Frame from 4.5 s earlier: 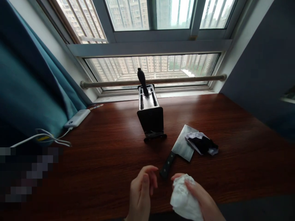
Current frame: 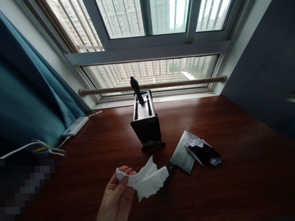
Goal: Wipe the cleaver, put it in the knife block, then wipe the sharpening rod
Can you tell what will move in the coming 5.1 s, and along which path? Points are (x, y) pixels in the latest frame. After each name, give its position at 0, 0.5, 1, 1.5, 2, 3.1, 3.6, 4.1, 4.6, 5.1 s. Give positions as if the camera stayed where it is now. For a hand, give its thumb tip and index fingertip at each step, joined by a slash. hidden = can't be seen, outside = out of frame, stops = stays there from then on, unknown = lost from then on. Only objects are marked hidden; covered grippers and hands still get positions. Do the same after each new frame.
white paper tissue: (147, 180) (139, 196) (161, 204) (164, 185) (175, 189) (173, 192) (175, 190) (173, 187) (176, 189) (178, 189)
steel cleaver with black handle: (181, 156) (181, 156) (181, 156) (181, 156) (181, 156) (187, 153) (187, 151) (189, 151) stops
left hand: (131, 173)/(125, 168) (121, 174)/(122, 169) (146, 171)/(150, 171) (156, 160)/(158, 149) (171, 174)/(169, 168) (183, 172)/(177, 172) (181, 166)/(178, 170) (183, 169)/(182, 170) (179, 170)/(174, 164) (187, 198)/(180, 192)

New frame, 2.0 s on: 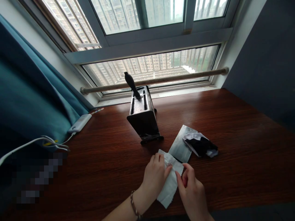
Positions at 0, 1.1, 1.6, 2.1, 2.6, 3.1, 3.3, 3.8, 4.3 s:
white paper tissue: (170, 178) (168, 181) (169, 178) (168, 176) (171, 178) (172, 178) (171, 177) (168, 178) (166, 173)
steel cleaver with black handle: (180, 148) (183, 146) (183, 144) (185, 143) (186, 144) (185, 144) (185, 145) (184, 144) (184, 141)
left hand: (167, 165)/(166, 160) (177, 163)/(173, 163) (175, 157)/(173, 161) (177, 160)/(176, 161) (173, 161)/(170, 155) (179, 185)/(174, 181) (176, 183)/(173, 179) (168, 160)/(172, 174) (179, 158)/(178, 162)
right hand: (178, 173)/(180, 166) (176, 170)/(178, 170) (179, 168)/(180, 168) (174, 167)/(177, 168) (175, 157)/(171, 159) (179, 155)/(172, 165) (178, 155)/(169, 162) (174, 163)/(169, 161) (203, 153)/(198, 156)

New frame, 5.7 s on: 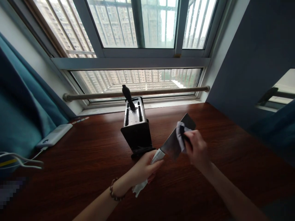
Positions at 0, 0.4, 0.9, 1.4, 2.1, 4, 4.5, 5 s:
white paper tissue: (154, 161) (151, 161) (158, 165) (154, 165) (164, 174) hidden hidden (124, 45)
steel cleaver with black handle: (172, 144) (173, 136) (186, 136) (175, 145) (179, 156) hidden hidden (136, 95)
black and white cloth: (183, 136) (186, 138) (173, 147) (217, 130) (213, 150) (208, 169) stops
left hand: (166, 162)/(163, 162) (162, 162)/(160, 163) (165, 168)/(165, 171) (154, 169)/(155, 171) (149, 176)/(161, 167) (121, 149)/(123, 139) (111, 157)/(115, 141) (115, 158)/(117, 142)
right hand: (186, 139)/(182, 134) (188, 143)/(183, 138) (176, 157)/(170, 152) (215, 127)/(218, 129) (214, 148)/(211, 145) unknown

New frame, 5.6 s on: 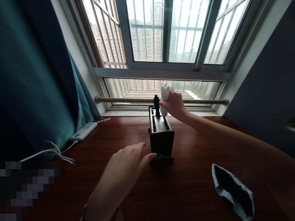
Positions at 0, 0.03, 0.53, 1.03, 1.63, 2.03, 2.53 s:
white paper tissue: (165, 98) (165, 98) (165, 102) (164, 102) (163, 102) (164, 103) (163, 107)
left hand: (150, 152)/(146, 151) (150, 152)/(146, 151) (151, 151)/(147, 150) (151, 145)/(147, 140) (169, 107)/(163, 105) (166, 106)/(163, 105) (168, 116)/(165, 116)
right hand: (163, 100)/(166, 95) (163, 101)/(166, 96) (162, 106)/(165, 103) unknown

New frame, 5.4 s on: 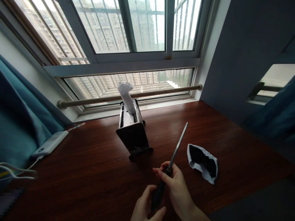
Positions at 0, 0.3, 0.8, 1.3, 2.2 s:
black and white cloth: (203, 162) (203, 162) (199, 156) (171, 174) (184, 166)
sharpening rod with black handle: (170, 167) (166, 166) (166, 166) (167, 157) (169, 163)
left hand: (165, 204)/(162, 193) (169, 201)/(167, 196) (167, 200)/(163, 194) (172, 188)/(169, 192) (168, 194)/(164, 203)
right hand: (159, 172)/(164, 166) (156, 174)/(159, 166) (194, 159)/(195, 154) (172, 176)/(170, 174) (189, 161)/(189, 160)

